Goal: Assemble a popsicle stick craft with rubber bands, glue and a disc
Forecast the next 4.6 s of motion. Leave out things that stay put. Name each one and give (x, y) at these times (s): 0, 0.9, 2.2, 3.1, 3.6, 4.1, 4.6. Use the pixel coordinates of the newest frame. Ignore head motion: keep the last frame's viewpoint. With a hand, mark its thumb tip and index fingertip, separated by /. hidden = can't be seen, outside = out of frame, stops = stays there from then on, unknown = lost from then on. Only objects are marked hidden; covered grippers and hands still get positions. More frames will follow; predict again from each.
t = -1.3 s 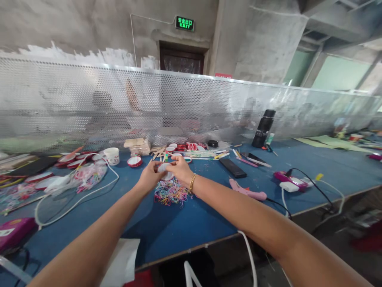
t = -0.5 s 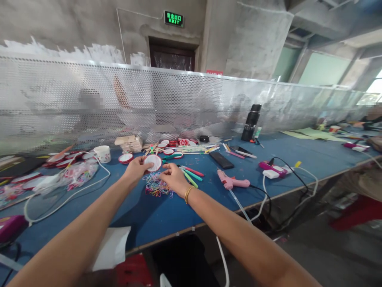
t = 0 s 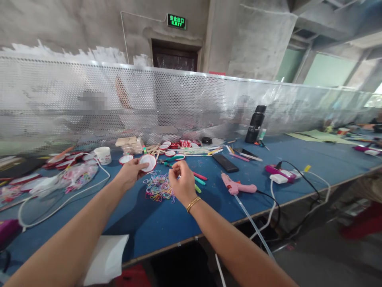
white disc with red rim: (147, 163) (136, 174) hidden (136, 183) stops
small wooden stick: hidden hidden (153, 159) (168, 158) (160, 162) (160, 163) (168, 157)
left hand: (152, 164)/(148, 161) (141, 171)/(138, 170) unknown
right hand: (172, 170)/(172, 170) (175, 171)/(174, 170) (155, 166)/(155, 167) (168, 158)/(170, 158) (163, 159)/(164, 164) (159, 163)/(162, 163) (169, 158)/(168, 157)

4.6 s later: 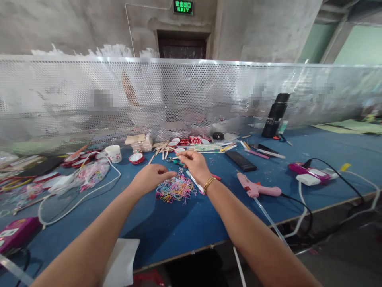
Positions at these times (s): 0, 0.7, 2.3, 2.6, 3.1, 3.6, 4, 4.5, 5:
small wooden stick: (177, 155) (161, 162) (161, 157) (156, 156) (155, 156) (157, 159) stops
green-handled pliers: (176, 162) (176, 160) hidden (171, 163) (167, 169) (164, 171) (164, 172) (168, 171) (167, 170)
left hand: (173, 175)/(168, 178) (161, 162)/(163, 162) (166, 162)/(167, 166) (159, 157)/(160, 161) (153, 158)/(155, 163) (154, 161)/(156, 166) (154, 160)/(155, 166) (156, 162)/(157, 163) (155, 159)/(158, 162)
right hand: (179, 156)/(178, 155) (185, 166)/(184, 159) unknown

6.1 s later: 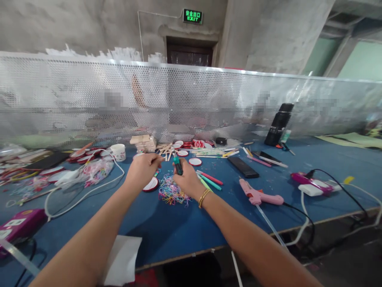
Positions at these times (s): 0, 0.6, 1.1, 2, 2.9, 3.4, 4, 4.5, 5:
small wooden stick: (164, 159) (167, 164) (164, 162) (168, 163) (132, 137) (125, 136) (162, 152) (184, 162) (179, 165)
green-handled pliers: (177, 165) (177, 170) hidden hidden (191, 169) stops
pink hot glue gun: (255, 194) (255, 194) (255, 194) (255, 194) (255, 194) (255, 194) (257, 190) (254, 187) (240, 182)
left hand: (163, 159)/(162, 166) (165, 162)/(167, 164) (168, 163)/(161, 167) (166, 166)/(169, 160) (131, 137)/(132, 135) (123, 136)/(125, 135) (161, 157)/(161, 150) (182, 168)/(184, 160) (176, 170)/(181, 163)
right hand: (177, 174)/(176, 167) (175, 177)/(181, 167) (165, 159)/(165, 159) (169, 161)/(171, 156) (181, 148)/(184, 151) (192, 136)/(192, 138) (267, 192)/(261, 182) (268, 193)/(261, 190) (237, 190)/(220, 191)

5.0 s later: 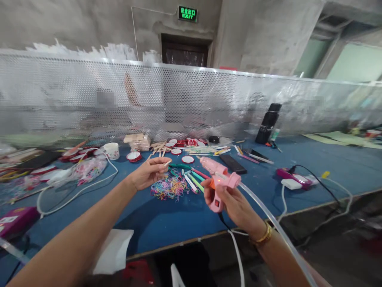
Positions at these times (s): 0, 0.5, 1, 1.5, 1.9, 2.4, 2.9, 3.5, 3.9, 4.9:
small wooden stick: (168, 163) (169, 169) (169, 170) (168, 170) (168, 170) (168, 171) (166, 168) (166, 166) (166, 168) (130, 147)
pink hot glue gun: (219, 177) (193, 187) (191, 186) (191, 186) (191, 186) (192, 184) (229, 161) (233, 179) (230, 183) (228, 184)
left hand: (165, 168)/(170, 162) (164, 174)/(171, 167) (164, 174)/(171, 167) (164, 174)/(170, 168) (164, 174)/(171, 168) (164, 175)/(171, 169) (162, 171)/(169, 168) (162, 170)/(168, 165) (161, 171)/(169, 167) (127, 151)/(131, 146)
right hand: (217, 184)/(204, 186) (193, 194)/(185, 205) (189, 193)/(186, 208) (189, 194)/(188, 210) (189, 193)/(188, 210) (191, 192)/(183, 202) (226, 168)/(213, 170) (239, 184)/(233, 178) (237, 185)/(230, 177) (123, 192)/(142, 177)

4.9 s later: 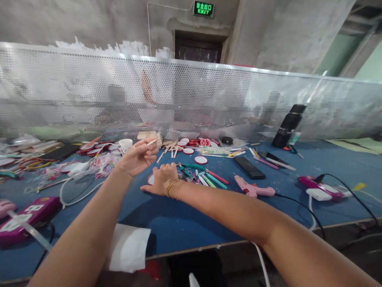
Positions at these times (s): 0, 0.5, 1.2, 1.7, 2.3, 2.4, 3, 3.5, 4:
white disc with red rim: (153, 180) (166, 171) (185, 182) (183, 186) stops
small wooden stick: (152, 143) (152, 143) (170, 154) (172, 159) stops
left hand: (149, 147)/(152, 142) (149, 147)/(151, 144) (166, 158)/(171, 154) (169, 163)/(175, 158) stops
right hand: (140, 187)/(157, 174) (165, 181)/(167, 162) (187, 195)/(190, 173) (187, 200)/(188, 178) stops

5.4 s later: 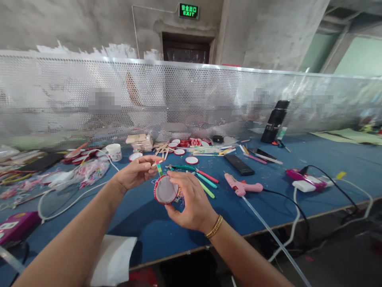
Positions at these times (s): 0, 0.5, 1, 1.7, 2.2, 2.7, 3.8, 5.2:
white disc with red rim: (165, 190) (164, 190) (166, 188) (160, 179) (139, 158) (133, 157) hidden hidden
black smartphone: (239, 164) (239, 164) (239, 164) (239, 164) (239, 164) (239, 164) hidden (184, 165)
left hand: (151, 166)/(161, 161) (151, 167)/(159, 163) (149, 163)/(163, 156) (128, 151)/(121, 149) (113, 145)/(105, 146) (116, 146)/(107, 144) (145, 151)/(145, 148) (168, 151)/(172, 146)
right hand: (171, 203)/(169, 182) (170, 203)/(168, 183) (170, 202)/(170, 180) (161, 191)/(162, 169) (136, 164)/(142, 149) (131, 162)/(136, 149) (222, 159)/(224, 155) (191, 180)/(199, 150)

